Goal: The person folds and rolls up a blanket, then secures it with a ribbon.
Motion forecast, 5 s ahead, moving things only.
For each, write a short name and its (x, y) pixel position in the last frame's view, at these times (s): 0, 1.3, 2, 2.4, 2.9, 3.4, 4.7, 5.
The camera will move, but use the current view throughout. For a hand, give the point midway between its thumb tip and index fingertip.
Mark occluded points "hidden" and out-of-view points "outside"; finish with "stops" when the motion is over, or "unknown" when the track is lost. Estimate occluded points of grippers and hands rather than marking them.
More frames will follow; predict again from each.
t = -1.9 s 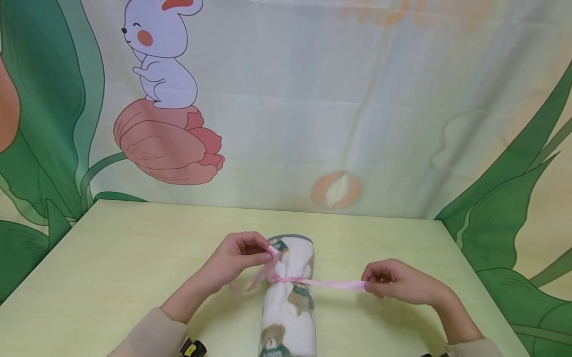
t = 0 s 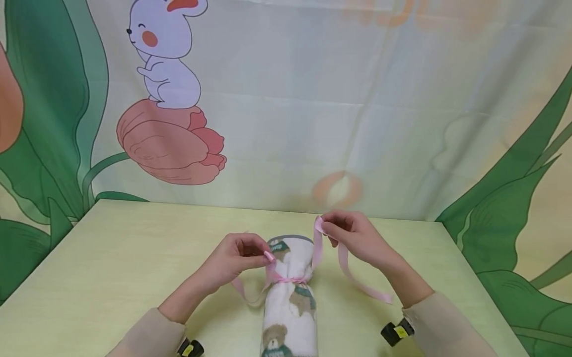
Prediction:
left hand: (267, 249) (269, 254) (268, 255) (267, 256) (266, 258) (267, 252) (279, 251) (281, 252)
right hand: (309, 222) (308, 257) (306, 226) (291, 203) (273, 213) (285, 236) (288, 253) (287, 254)

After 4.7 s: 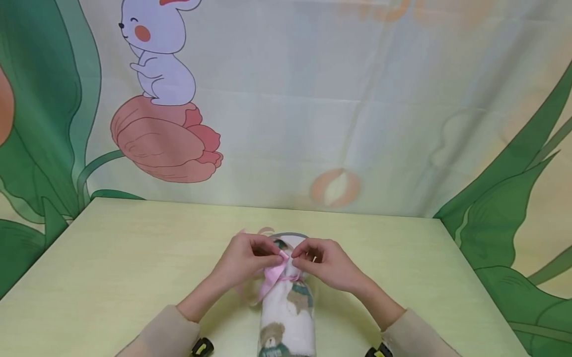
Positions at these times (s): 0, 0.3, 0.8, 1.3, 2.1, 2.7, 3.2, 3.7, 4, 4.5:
left hand: (276, 249) (278, 250) (279, 251) (262, 238) (257, 253) (258, 280) (262, 291) (259, 278) (255, 279) (272, 269)
right hand: (286, 251) (285, 252) (285, 250) (290, 241) (295, 234) stops

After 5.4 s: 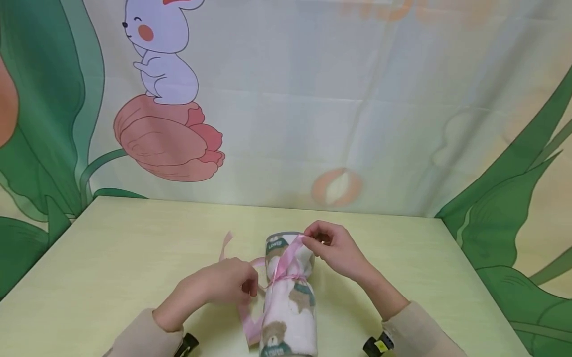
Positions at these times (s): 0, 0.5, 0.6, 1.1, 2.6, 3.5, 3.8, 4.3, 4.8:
left hand: (249, 284) (237, 294) (235, 291) (247, 297) (281, 293) (268, 257) (274, 256) (281, 258) (285, 257)

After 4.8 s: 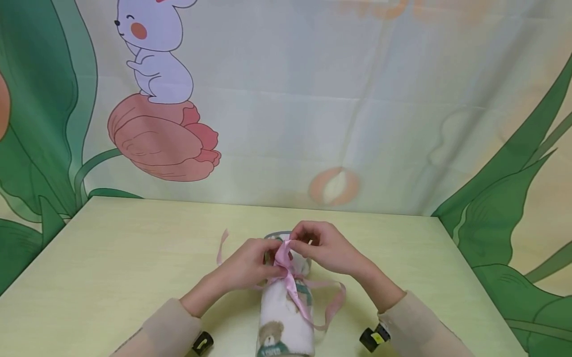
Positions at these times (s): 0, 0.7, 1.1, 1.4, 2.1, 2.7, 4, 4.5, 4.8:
left hand: (281, 257) (278, 254) (277, 258) (278, 259) (281, 256) (278, 257) (268, 258) stops
right hand: (283, 238) (282, 239) (282, 235) (283, 231) (279, 234) (277, 237) (285, 259) (284, 259) (280, 260)

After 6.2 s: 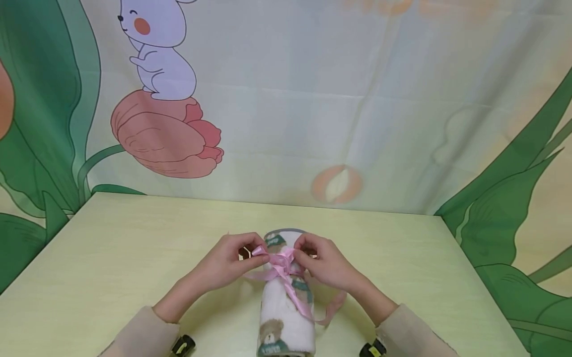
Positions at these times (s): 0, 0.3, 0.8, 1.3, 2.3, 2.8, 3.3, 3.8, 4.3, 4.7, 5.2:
left hand: (265, 249) (264, 247) (264, 245) (264, 244) (266, 242) (265, 242) (262, 255) (264, 271) (246, 280) (242, 279) (277, 231)
right hand: (286, 246) (286, 244) (288, 243) (286, 243) (288, 250) (285, 281) (284, 270) stops

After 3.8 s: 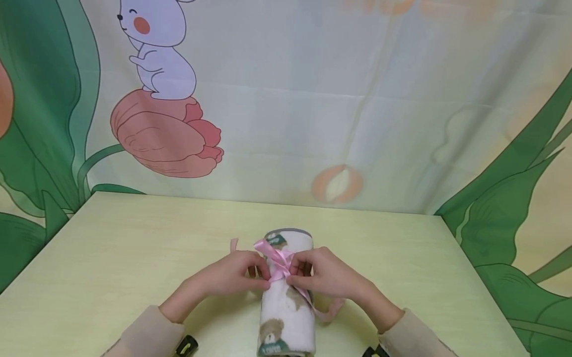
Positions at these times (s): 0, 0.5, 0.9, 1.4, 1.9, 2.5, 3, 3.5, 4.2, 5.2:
left hand: (264, 272) (246, 280) (242, 279) (277, 232) (278, 235) (266, 235) (265, 235) (264, 236) (261, 239) (258, 240)
right hand: (284, 270) (284, 270) (285, 270) (283, 270) (282, 269) (280, 259) (277, 256) (282, 253) (283, 253) (306, 241)

